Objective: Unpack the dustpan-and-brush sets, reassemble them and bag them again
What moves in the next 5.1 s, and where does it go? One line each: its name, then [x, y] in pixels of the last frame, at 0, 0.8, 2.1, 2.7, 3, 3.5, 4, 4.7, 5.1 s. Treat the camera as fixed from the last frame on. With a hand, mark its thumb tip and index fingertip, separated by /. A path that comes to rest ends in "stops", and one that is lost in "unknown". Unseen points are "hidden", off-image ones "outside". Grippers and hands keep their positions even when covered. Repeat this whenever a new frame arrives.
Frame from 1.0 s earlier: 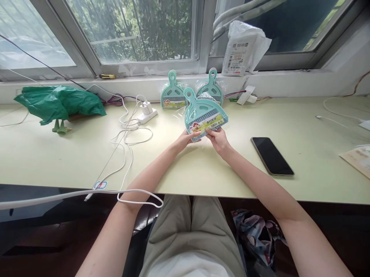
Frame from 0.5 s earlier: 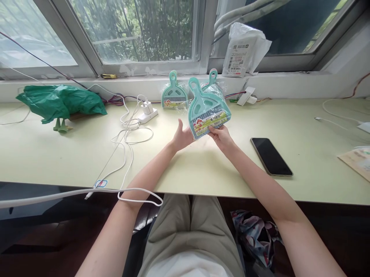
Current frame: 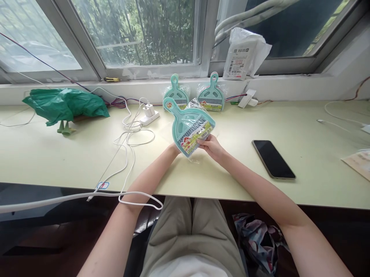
mint dustpan-and-brush set: [191, 129] [209, 118] [194, 118] [196, 121] [201, 124] stops
clear plastic bag: [192, 123] [209, 116] [194, 120] [196, 122] [201, 124] stops
left hand: [189, 127]/[199, 126] [200, 132]/[198, 122] [186, 129]/[183, 118] [186, 131]/[189, 125] [191, 135]/[193, 127] [192, 134]/[193, 127] [195, 132]/[193, 125] [193, 129]/[189, 127] [194, 132]/[189, 125]
right hand: [195, 140]/[197, 134] [208, 129]/[212, 124] [220, 127]/[216, 126] [217, 125]/[213, 126] [218, 125]/[218, 126] [216, 128]/[215, 122] [218, 128]/[218, 123] [208, 131]/[216, 121] [211, 130]/[215, 122]

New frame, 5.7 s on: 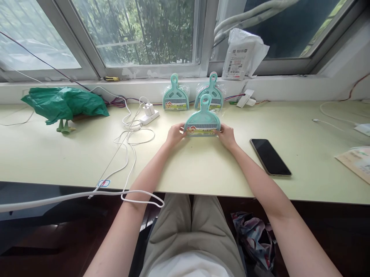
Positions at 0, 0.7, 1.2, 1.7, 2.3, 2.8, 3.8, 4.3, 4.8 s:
mint dustpan-and-brush set: [203, 122] [207, 104] [209, 98] [210, 99] [207, 96] stops
clear plastic bag: [203, 122] [207, 104] [209, 98] [210, 99] [207, 96] stops
mint dustpan: [175, 96] [175, 96] [175, 96] [175, 96] [175, 96] [174, 96] [183, 118] [191, 129] [193, 119]
mint hand brush with blue bristles: [175, 98] [175, 98] [175, 98] [175, 98] [175, 98] [174, 97] [183, 120] [191, 130] [192, 120]
colorful paper label: [176, 106] [176, 106] [176, 106] [176, 106] [176, 106] [172, 105] [183, 128] [192, 138] [199, 128]
clear plastic bag: [175, 96] [175, 96] [175, 96] [175, 96] [175, 96] [174, 96] [183, 120] [191, 132] [193, 120]
left hand: [187, 132]/[189, 127] [187, 133]/[189, 131] [182, 129]/[186, 129] [183, 129]/[187, 130] [178, 126]/[183, 126] [165, 122]/[169, 121] [177, 119]/[175, 122] [182, 128]/[181, 129] [180, 124]/[183, 121]
right hand: [212, 129]/[212, 126] [217, 113]/[216, 111] [218, 107]/[220, 104] [219, 109]/[225, 104] [207, 105]/[205, 96] [183, 103]/[187, 98] [197, 118]/[195, 120] [204, 132]/[205, 128] [204, 129]/[201, 135]

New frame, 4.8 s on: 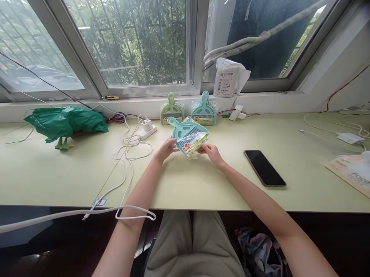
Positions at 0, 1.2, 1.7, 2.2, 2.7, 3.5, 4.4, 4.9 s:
mint dustpan: [189, 135] [203, 139] [200, 140] [188, 141] [200, 149] [197, 150] [186, 153] [186, 153]
mint hand brush with blue bristles: [189, 136] [203, 139] [200, 140] [188, 142] [200, 150] [230, 142] [221, 153] [219, 155]
colorful paper label: [195, 144] [209, 145] [207, 145] [232, 137] [261, 147] stops
clear plastic bag: [189, 135] [141, 127] [145, 130] stops
left hand: [177, 139]/[180, 136] [147, 139]/[133, 132] [190, 142]/[192, 144] [176, 137]/[180, 139] [189, 140]/[194, 144] [186, 139]/[189, 144] [166, 140]/[169, 142] [175, 143]/[174, 143]
right hand: [200, 143]/[198, 149] [209, 142]/[213, 140] [206, 142]/[208, 141] [234, 135]/[226, 134] [218, 137]/[214, 137] [223, 130]/[217, 137] [231, 137]/[230, 139] [215, 146]/[219, 147]

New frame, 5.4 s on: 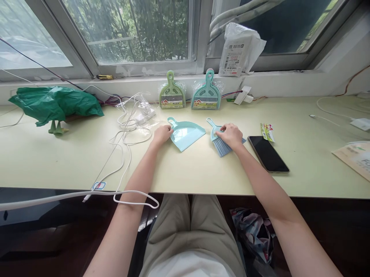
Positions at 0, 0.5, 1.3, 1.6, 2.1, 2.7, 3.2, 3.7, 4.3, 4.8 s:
mint dustpan: [186, 134] [213, 139] [214, 139] [214, 138] [210, 152] [202, 143] [204, 132] [200, 131] [189, 124] [192, 126]
mint hand brush with blue bristles: [221, 140] [212, 140] [213, 141] [213, 141] [210, 152] [202, 143] [204, 134] [200, 132] [189, 126] [192, 127]
colorful paper label: [267, 132] [267, 132] [267, 132] [267, 132] [267, 132] [267, 132] [267, 132] [233, 122] [222, 134] [241, 109]
left hand: [172, 130]/[171, 135] [202, 148]/[203, 149] [192, 140]/[195, 140] [192, 141]/[196, 142] [194, 136]/[197, 137] [186, 123]/[187, 114] [197, 135]/[196, 132] [192, 130]/[191, 129] [181, 125]/[180, 121] [184, 126]/[182, 123]
right hand: [217, 132]/[220, 132] [207, 136]/[208, 135] [204, 139]/[204, 138] [204, 139]/[204, 138] [202, 140]/[207, 143] [206, 131]/[209, 136] [226, 119]/[230, 117] [238, 132]/[231, 128] [228, 135]/[231, 130] [250, 116]/[251, 114]

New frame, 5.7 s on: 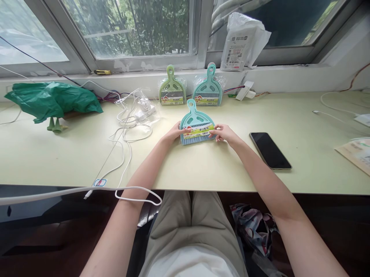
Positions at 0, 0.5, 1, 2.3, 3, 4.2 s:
mint dustpan: [196, 125] [196, 124] [198, 119] [202, 121] [203, 121] [204, 123]
mint hand brush with blue bristles: [196, 125] [196, 125] [198, 120] [202, 121] [203, 121] [204, 123]
colorful paper label: [198, 132] [198, 132] [200, 127] [206, 127] stops
clear plastic bag: [140, 108] [140, 108] [140, 108] [140, 108] [140, 108] [172, 119]
left hand: [192, 131]/[190, 124] [191, 132]/[189, 123] [192, 128]/[187, 118] [197, 128]/[191, 119] [179, 117]/[182, 121] [169, 127]/[176, 127]
right hand: [206, 131]/[215, 130] [207, 132]/[214, 133] [213, 120]/[214, 119] [203, 129]/[203, 127] [206, 129]/[206, 126] [207, 131]/[208, 127]

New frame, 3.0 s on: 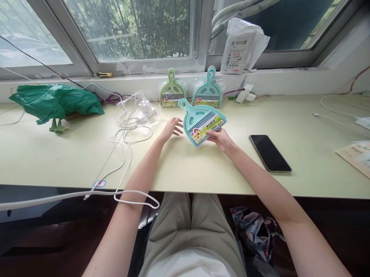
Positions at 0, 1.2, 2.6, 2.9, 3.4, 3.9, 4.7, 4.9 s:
mint dustpan: [203, 123] [204, 125] [198, 131] [204, 124] [206, 117] [203, 120] [208, 118] [205, 122]
mint hand brush with blue bristles: [203, 123] [204, 125] [198, 131] [204, 124] [206, 118] [203, 121] [208, 119] [205, 122]
clear plastic bag: [141, 110] [172, 121] [178, 108] [185, 108] [187, 91] [194, 97] [167, 97] [166, 102]
left hand: [179, 119]/[182, 123] [169, 129]/[176, 129] [178, 127]/[185, 118] [185, 128]/[193, 121] [179, 116]/[163, 102] [192, 122]/[192, 114] [163, 111]/[161, 104] [163, 110]/[162, 105]
right hand: [205, 131]/[206, 128] [207, 133]/[207, 129] [202, 136]/[203, 133] [204, 131]/[207, 129] [208, 128]/[209, 125] [205, 130]/[207, 127] [209, 127]/[213, 124] [207, 129]/[211, 126]

